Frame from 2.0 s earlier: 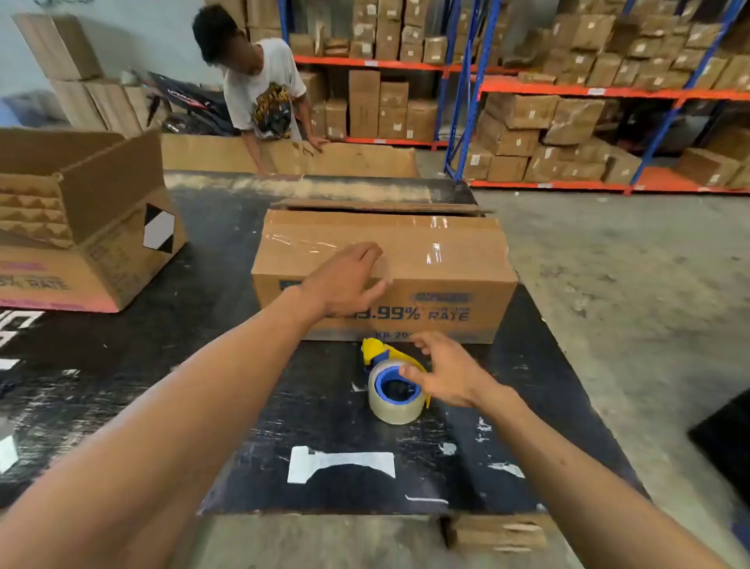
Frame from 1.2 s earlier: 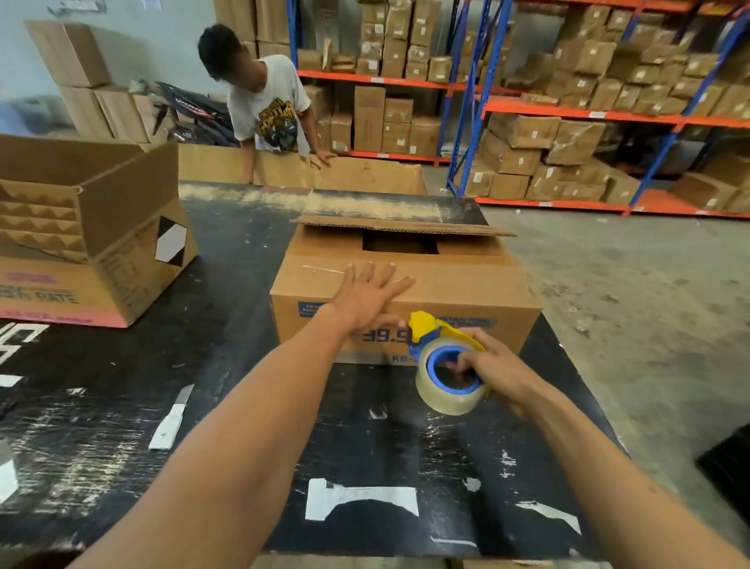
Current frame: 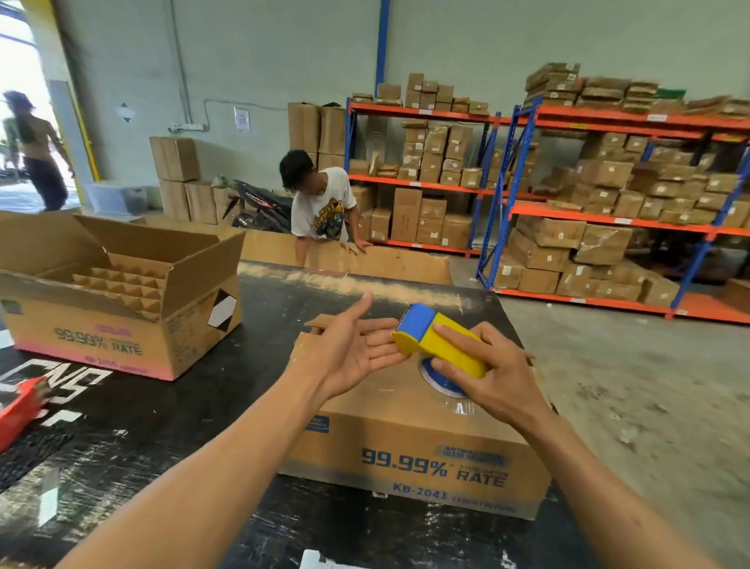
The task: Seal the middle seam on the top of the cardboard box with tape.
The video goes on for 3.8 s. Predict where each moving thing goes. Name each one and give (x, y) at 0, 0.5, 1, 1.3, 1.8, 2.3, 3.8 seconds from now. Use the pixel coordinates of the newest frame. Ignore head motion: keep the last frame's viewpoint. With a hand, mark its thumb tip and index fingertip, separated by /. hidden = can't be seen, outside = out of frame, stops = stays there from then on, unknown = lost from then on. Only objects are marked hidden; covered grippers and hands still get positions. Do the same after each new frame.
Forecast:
yellow and blue tape cutter: (443, 348) (403, 324) (382, 320) (372, 327) (368, 331) (365, 332) (437, 345)
left hand: (377, 297)/(400, 328) (348, 306)/(352, 297) (308, 314)/(295, 304) (300, 331)/(283, 319) (295, 343)/(281, 336) (301, 334)/(294, 317) (393, 360)/(388, 339)
right hand: (438, 362)/(440, 320) (402, 331)/(398, 298) (377, 324)/(371, 306) (364, 326)/(355, 311) (356, 332)/(346, 319) (353, 332)/(343, 320) (419, 343)/(406, 335)

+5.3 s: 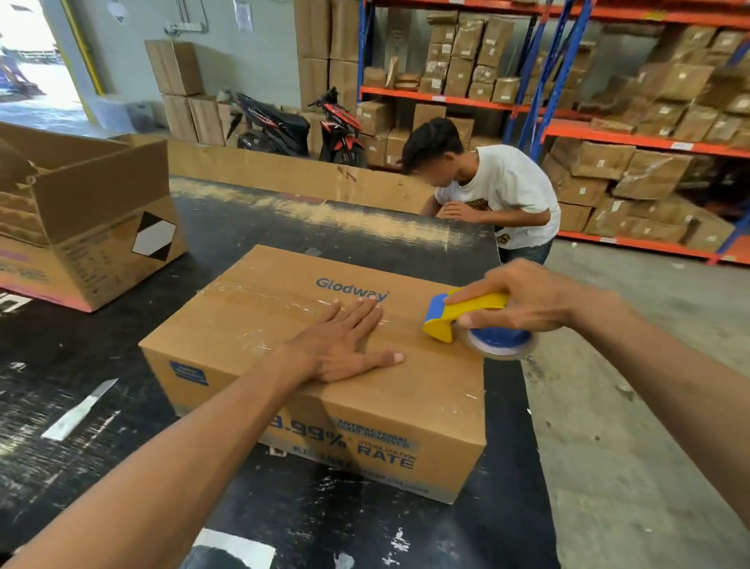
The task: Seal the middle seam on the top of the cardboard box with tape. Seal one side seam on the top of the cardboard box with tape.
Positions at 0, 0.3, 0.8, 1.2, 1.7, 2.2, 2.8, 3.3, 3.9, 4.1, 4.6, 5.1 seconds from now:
brown Glodway cardboard box: (322, 358) (322, 358) (322, 358) (322, 358) (320, 356) (319, 340) (279, 337) (285, 348) stops
yellow and blue tape cutter: (484, 323) (508, 336) (535, 344) (536, 373) (532, 384) (466, 346) (307, 325) (281, 340) (292, 389) (274, 395) (247, 400) (251, 379)
left hand: (397, 354)/(381, 304) (418, 362)/(387, 301) (488, 388)/(442, 317) (485, 392)/(475, 332) (479, 342)/(444, 305) (359, 382)/(386, 330) (312, 403)/(324, 332) (312, 409)/(330, 332) (229, 335)/(270, 343) (215, 319)/(262, 357) (226, 365)/(243, 358) (178, 340)/(175, 316)
right hand: (461, 316)/(443, 298) (494, 329)/(472, 307) (523, 340)/(501, 313) (521, 377)/(503, 348) (514, 395)/(497, 371) (450, 327)/(433, 302) (293, 300)/(309, 274) (270, 315)/(291, 288) (279, 391)/(297, 335) (263, 419)/(274, 360) (234, 429)/(243, 365) (236, 410)/(239, 355)

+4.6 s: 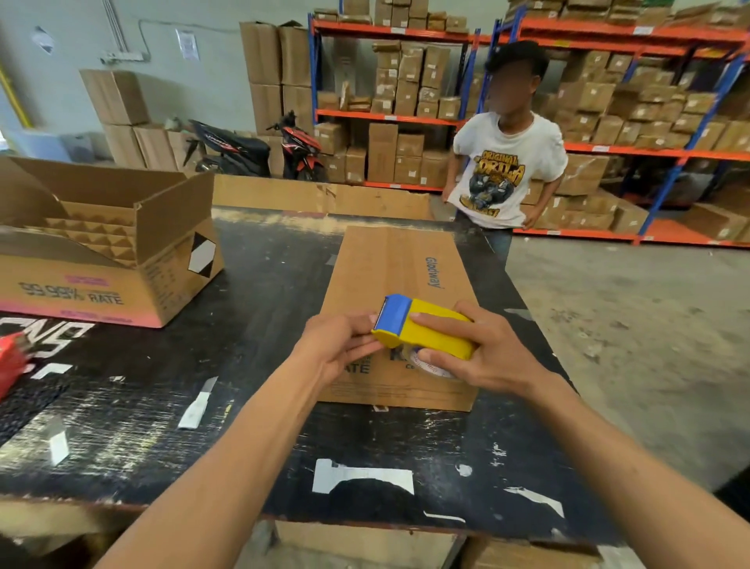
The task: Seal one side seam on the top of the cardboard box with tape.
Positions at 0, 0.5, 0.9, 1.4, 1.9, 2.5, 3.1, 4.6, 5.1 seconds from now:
yellow and blue tape cutter: (425, 332) (421, 320) (383, 324) (381, 323) (382, 322) (455, 327) (505, 334) (555, 343) (563, 371)
left hand: (375, 324)/(380, 321) (332, 312)/(314, 298) (315, 323)/(296, 314) (271, 331)/(270, 323) (344, 309)/(350, 302) (357, 306)/(353, 298) (402, 315)/(397, 297) (457, 342)/(455, 309) (452, 341)/(448, 311)
right hand: (423, 351)/(414, 311) (422, 338)/(400, 309) (379, 342)/(357, 315) (376, 338)/(355, 312) (378, 338)/(358, 313) (457, 345)/(429, 321) (506, 360)/(479, 333) (564, 368)/(534, 331) (574, 401)/(552, 386)

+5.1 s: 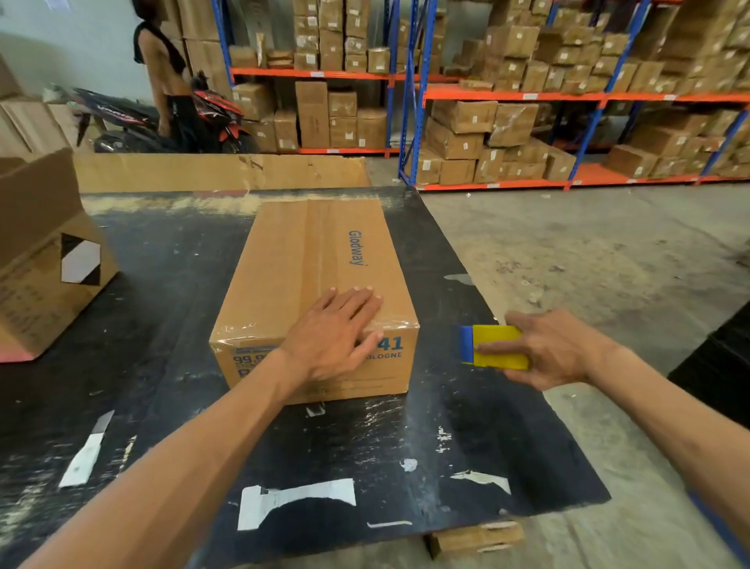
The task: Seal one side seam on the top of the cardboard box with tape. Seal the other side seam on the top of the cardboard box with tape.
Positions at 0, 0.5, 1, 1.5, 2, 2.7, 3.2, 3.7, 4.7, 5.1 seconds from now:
brown Glodway cardboard box: (318, 299) (316, 297) (323, 301) (283, 312) (285, 316) (288, 314) (307, 307) (324, 296) (318, 300) (318, 300)
yellow and blue tape cutter: (498, 347) (448, 293) (416, 271) (420, 263) (434, 262) (424, 269) (375, 279) (390, 276) (360, 307) (319, 312)
left hand: (379, 333)/(375, 297) (407, 324)/(387, 289) (360, 337)/(341, 283) (350, 351)/(329, 275) (375, 363)/(366, 296) (373, 351)/(354, 304) (352, 353)/(333, 291) (339, 343)/(342, 285) (276, 254)/(303, 278) (271, 306)/(263, 290)
right hand: (511, 379)/(489, 363) (444, 319)/(435, 300) (401, 285)/(389, 259) (402, 265)/(400, 237) (417, 250)/(420, 227) (408, 249)/(415, 227) (356, 265)/(358, 239) (377, 263)/(371, 235) (363, 328)/(347, 287) (322, 336)/(306, 294)

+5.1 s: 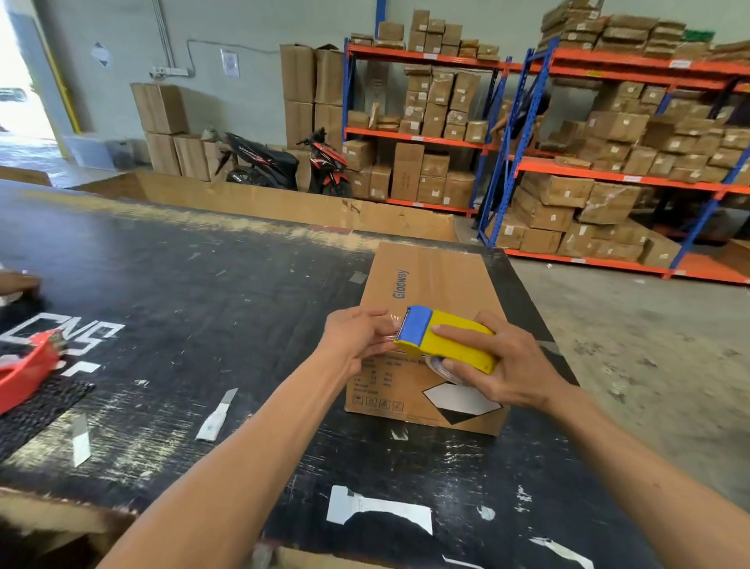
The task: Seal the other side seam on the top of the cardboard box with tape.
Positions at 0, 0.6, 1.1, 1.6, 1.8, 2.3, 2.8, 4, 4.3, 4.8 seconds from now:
yellow and blue tape cutter: (446, 340) (430, 343) (425, 346) (422, 342) (421, 342) (480, 349) (480, 352) (520, 352) (556, 355) (572, 357)
left hand: (396, 328)/(389, 314) (342, 331)/(335, 317) (348, 332)/(316, 315) (386, 327)/(392, 310) (383, 328)/(388, 323) (383, 332)/(384, 321) (426, 349)/(431, 317) (467, 359)/(470, 329) (467, 358)/(469, 327) (507, 364)/(504, 324)
right hand: (447, 360)/(436, 323) (426, 369)/(409, 342) (417, 370)/(401, 340) (417, 364)/(400, 336) (416, 363)/(401, 336) (475, 373)/(454, 346) (481, 371)/(452, 345) (530, 371)/(496, 352) (565, 380)/(531, 355) (590, 382)/(553, 358)

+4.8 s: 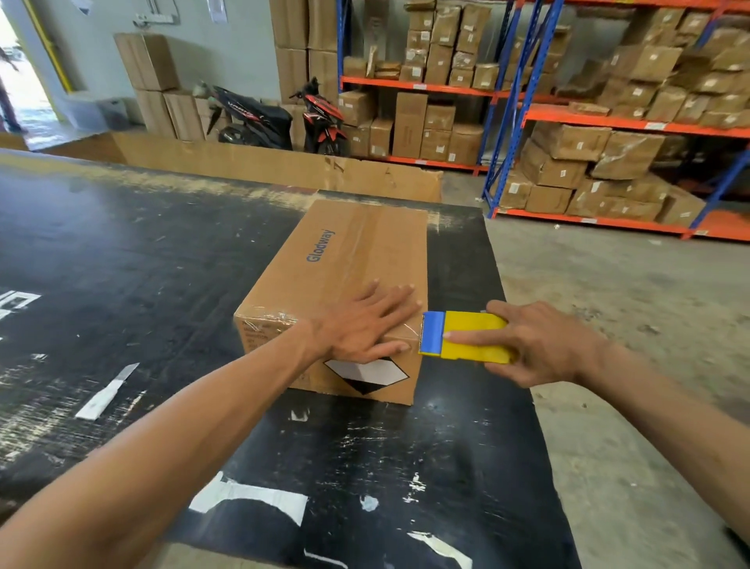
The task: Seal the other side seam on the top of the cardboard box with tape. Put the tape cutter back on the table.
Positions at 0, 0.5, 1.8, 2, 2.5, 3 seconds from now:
brown Glodway cardboard box: (343, 299) (343, 299) (328, 287) (326, 296) (343, 302) (350, 300)
yellow and blue tape cutter: (469, 337) (481, 345) (423, 399) (394, 407) (321, 417) (319, 420)
left hand: (406, 342)/(415, 296) (402, 341)/(412, 299) (359, 334)/(360, 296) (285, 330)/(301, 268) (274, 332)/(291, 276) (267, 324)/(296, 271)
right hand: (484, 366)/(449, 337) (495, 379)/(462, 354) (400, 392)/(393, 358) (378, 397)/(397, 362) (324, 394)/(334, 410) (326, 397)/(330, 404)

